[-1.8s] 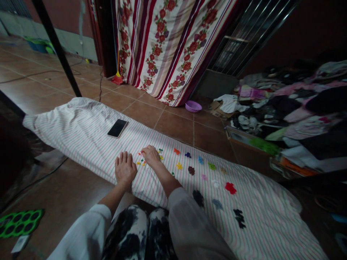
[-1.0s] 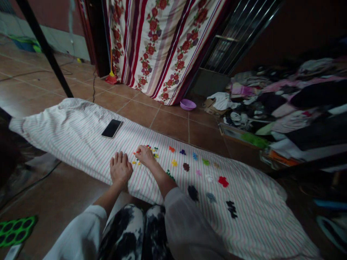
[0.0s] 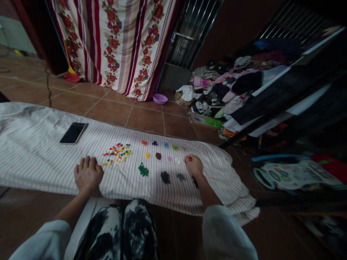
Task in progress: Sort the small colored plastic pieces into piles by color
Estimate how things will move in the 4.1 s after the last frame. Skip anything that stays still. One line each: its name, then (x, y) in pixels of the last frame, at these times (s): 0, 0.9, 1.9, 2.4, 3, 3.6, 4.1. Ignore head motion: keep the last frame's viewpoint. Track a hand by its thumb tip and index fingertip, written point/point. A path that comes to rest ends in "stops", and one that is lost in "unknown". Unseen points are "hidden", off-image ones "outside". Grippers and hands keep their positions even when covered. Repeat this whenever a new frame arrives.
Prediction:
small red plastic piece: hidden hidden hidden hidden (107, 152) (111, 152) (151, 154)
right hand: (188, 158)/(186, 159) (185, 155)/(182, 154) (110, 157)/(108, 157) (108, 152)/(108, 152) (108, 150)/(109, 151) (112, 154)/(109, 153) (153, 156)/(150, 154)

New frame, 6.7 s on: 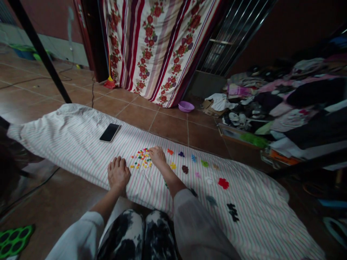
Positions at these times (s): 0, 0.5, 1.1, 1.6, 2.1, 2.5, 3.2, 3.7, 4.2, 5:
small red plastic piece: hidden (147, 150) (148, 148) (174, 158) (226, 178) (226, 182) hidden hidden hidden hidden
right hand: (150, 152)/(148, 152) (147, 151)/(146, 152) (148, 149)/(146, 150) (176, 160)/(172, 158) (227, 180)/(223, 177) (229, 184)/(224, 181) (205, 165)/(201, 162) (152, 151)/(149, 149) (147, 149)/(144, 149) (148, 151)/(147, 149)

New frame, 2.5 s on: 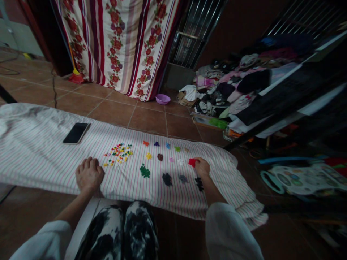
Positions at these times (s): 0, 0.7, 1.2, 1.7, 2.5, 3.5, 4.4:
small red plastic piece: hidden hidden hidden (121, 144) (123, 142) (196, 163) hidden
left hand: (98, 166)/(97, 160) (98, 166)/(97, 160) (97, 166)/(97, 159) (98, 165)/(97, 159) (98, 166)/(97, 159) (98, 167)/(97, 160) (140, 220)/(148, 218)
right hand: (197, 161)/(193, 160) (176, 149)/(174, 148) (127, 145)/(124, 144) (123, 144)/(119, 144) (123, 145)/(121, 144) (198, 164)/(195, 163) (131, 223)/(126, 205)

